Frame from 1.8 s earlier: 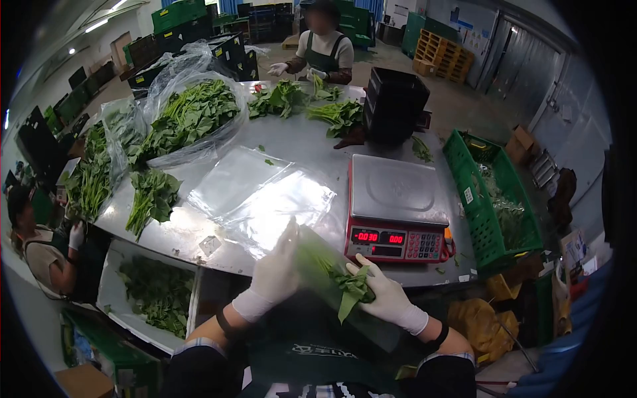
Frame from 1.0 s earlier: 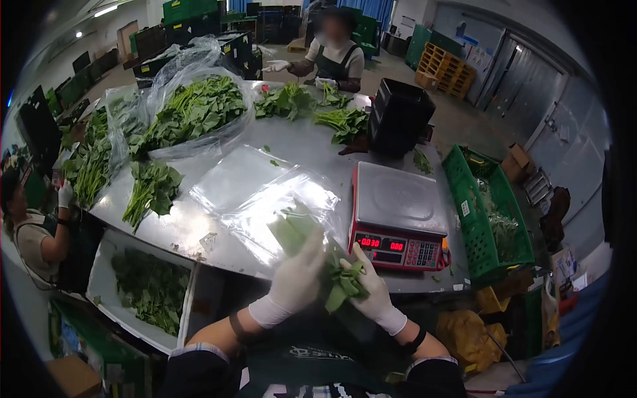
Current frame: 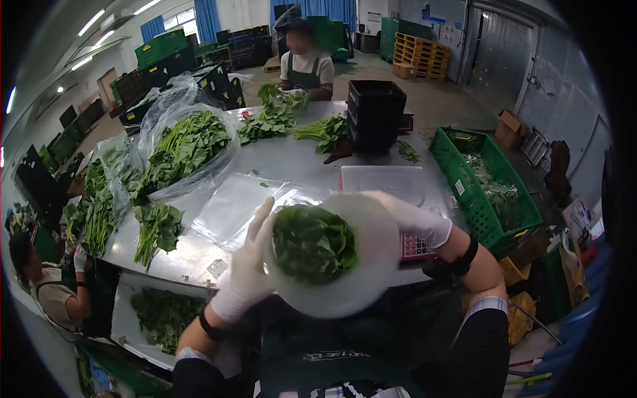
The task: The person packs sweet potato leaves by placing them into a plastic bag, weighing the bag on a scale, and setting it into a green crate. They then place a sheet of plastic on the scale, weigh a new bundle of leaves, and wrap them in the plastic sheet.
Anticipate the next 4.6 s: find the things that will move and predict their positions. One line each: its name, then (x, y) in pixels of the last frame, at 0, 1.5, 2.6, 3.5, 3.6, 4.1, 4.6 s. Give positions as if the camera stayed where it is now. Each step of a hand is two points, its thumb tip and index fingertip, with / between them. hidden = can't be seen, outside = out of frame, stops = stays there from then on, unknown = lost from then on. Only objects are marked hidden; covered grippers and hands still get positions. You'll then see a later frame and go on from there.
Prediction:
bunch of sweet potato leaves: (314, 244) (309, 216) (284, 249) (267, 292) (252, 297) (245, 240) (280, 268)
frosted plastic sheet: (343, 257) (394, 72) (395, 184) stops
clear plastic bag: (304, 249) (308, 227) (284, 259) (266, 283) (253, 287) (253, 249) (279, 264)
left hand: (281, 251)/(278, 204) (299, 243)/(258, 206) (266, 266)/(253, 236) (248, 264)/(248, 265) (248, 268)/(248, 268) (177, 264)/(172, 267) (251, 319)/(246, 315)
right hand: (347, 206)/(331, 209) (539, 43)/(535, 37) (343, 223)/(339, 208) (334, 275)/(317, 209) (315, 282)/(302, 218) (287, 240)/(288, 223) (342, 273)/(332, 267)

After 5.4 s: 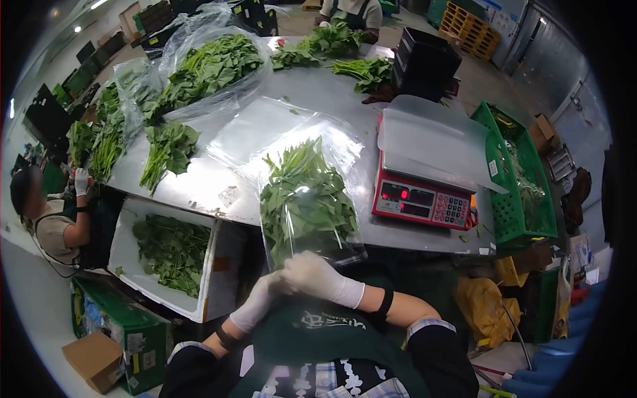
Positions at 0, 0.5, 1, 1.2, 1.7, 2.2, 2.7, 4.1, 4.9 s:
bunch of sweet potato leaves: (305, 204) (306, 203) (306, 201) (306, 198) (304, 204) (304, 203) (312, 215) (529, 237) (529, 195)
clear plastic bag: (307, 201) (309, 198) (308, 195) (309, 192) (306, 199) (306, 202) (313, 207) (529, 239) (529, 195)
left hand: (279, 276)/(293, 280) (284, 261)/(302, 259) (274, 267)/(292, 272) (279, 262)/(295, 265) (270, 258)/(288, 267) (268, 268)/(272, 255) (271, 245)/(261, 242) (555, 280)/(561, 275) (546, 265)/(561, 252)
right hand: (289, 281)/(291, 276) (302, 285)/(305, 281) (284, 278)/(288, 273) (284, 279)/(286, 274) (363, 300)/(362, 297) (365, 254)/(358, 250) (357, 238)/(363, 224) (549, 253)/(550, 249) (499, 175)/(497, 171)

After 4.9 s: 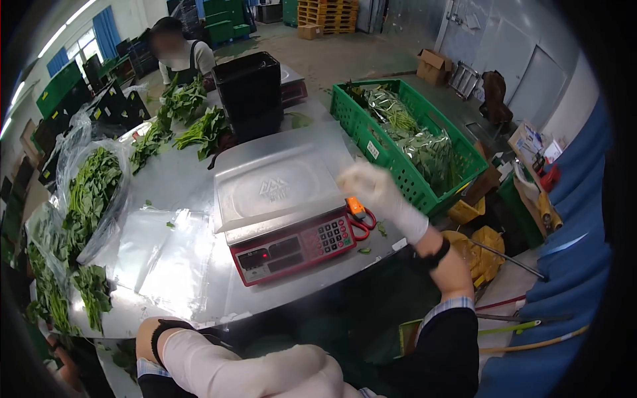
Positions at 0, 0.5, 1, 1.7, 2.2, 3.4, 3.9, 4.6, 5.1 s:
bunch of sweet potato leaves: (94, 294) (94, 294) (94, 294) (95, 288) (146, 164) (275, 182) stops
bunch of sweet potato leaves: (203, 132) (203, 132) (203, 132) (203, 132) hidden hidden hidden (152, 157) (194, 283)
left hand: (351, 388)/(367, 383) outside (115, 332)/(115, 331) (101, 313)/(96, 313) (123, 228)/(117, 218) unknown
right hand: (348, 186)/(344, 182) (227, 343)/(220, 338) (216, 325)/(204, 320) (215, 326)/(199, 324) (219, 329)/(208, 325) unknown

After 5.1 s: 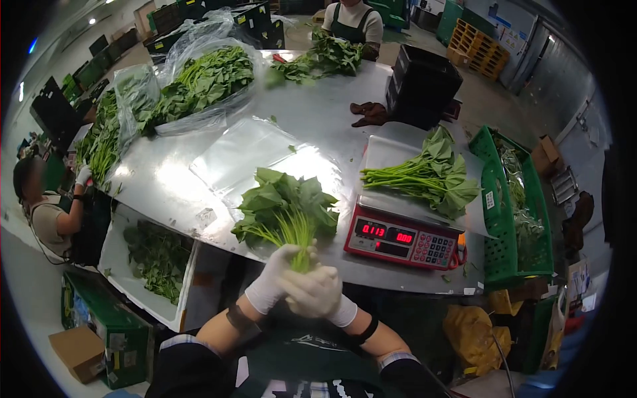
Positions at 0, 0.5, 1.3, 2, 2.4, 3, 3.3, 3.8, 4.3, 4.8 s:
bunch of sweet potato leaves: (288, 217) (282, 221) (276, 203) (269, 189) (270, 192) (289, 225) (274, 219) (268, 223) (280, 215) (444, 124)
left hand: (297, 244)/(313, 242) (305, 254)/(319, 258) (301, 238)/(312, 233) (298, 253)/(298, 257) (301, 255)/(301, 260) (264, 240)/(264, 230) (224, 222)/(216, 207) (214, 225)/(207, 207) (224, 211)/(222, 193) (395, 144)/(391, 126)
right hand: (284, 295)/(282, 279) (280, 280)/(268, 264) (289, 282)/(282, 271) (304, 269)/(310, 269) (305, 269)/(309, 267) (312, 264)/(310, 256) (310, 267)/(309, 260) (311, 264)/(312, 257) (310, 259)/(311, 252) (316, 255)/(312, 250)

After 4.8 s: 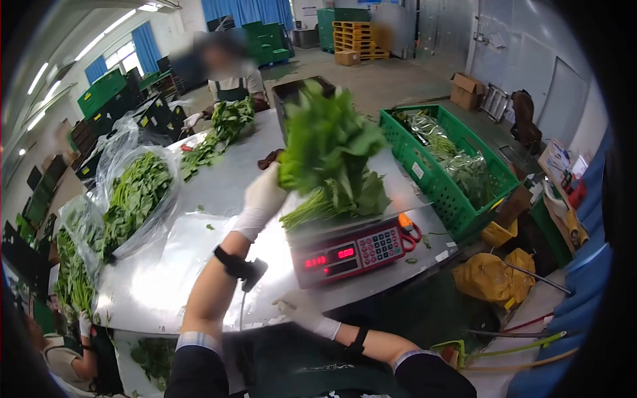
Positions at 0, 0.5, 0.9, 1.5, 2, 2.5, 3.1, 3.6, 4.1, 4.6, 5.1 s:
bunch of sweet potato leaves: (326, 141) (350, 189) (345, 191) stops
single leafy sprig: hidden hidden hidden hidden (342, 196) (348, 198) (262, 204) (239, 272) (245, 294) (242, 291) (232, 291)
left hand: (288, 186)/(279, 173) (318, 224)/(302, 193) (311, 226)/(295, 187) (286, 251)/(287, 243) (320, 215)/(321, 207) (327, 211)/(326, 206) (273, 213)/(268, 200) (251, 285)/(239, 267) (255, 313)/(253, 292) (255, 311)/(255, 297) (251, 310)/(249, 298)
right hand: (280, 304)/(276, 302) (278, 305)/(275, 303) (278, 305)/(276, 303) (277, 307)/(274, 305) (279, 306)/(275, 299) (280, 307)/(276, 300) (282, 311)/(276, 309) (276, 297)/(270, 283) (273, 306)/(270, 300) (273, 310)/(272, 304) (274, 318)/(273, 312)

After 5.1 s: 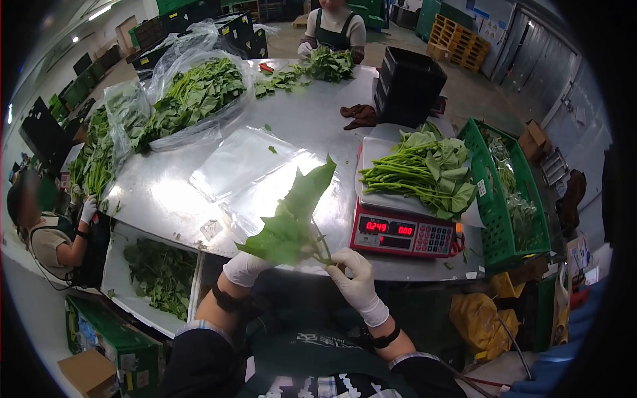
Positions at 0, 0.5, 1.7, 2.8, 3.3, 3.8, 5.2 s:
single leafy sprig: (297, 224) (297, 233) (284, 237) (302, 218) (296, 235) (310, 229) (294, 231)
left hand: (313, 252)/(314, 238) (302, 264)/(313, 239) (305, 252)/(307, 256) (301, 255)/(306, 260) (305, 257)/(306, 262) (266, 244)/(265, 254) (305, 272)/(306, 268)
right hand: (327, 268)/(329, 262) (327, 275)/(328, 268) (322, 276)/(315, 278) (312, 269)/(314, 262) (320, 268)/(325, 262) (307, 277)/(308, 275) (314, 278)/(316, 270)

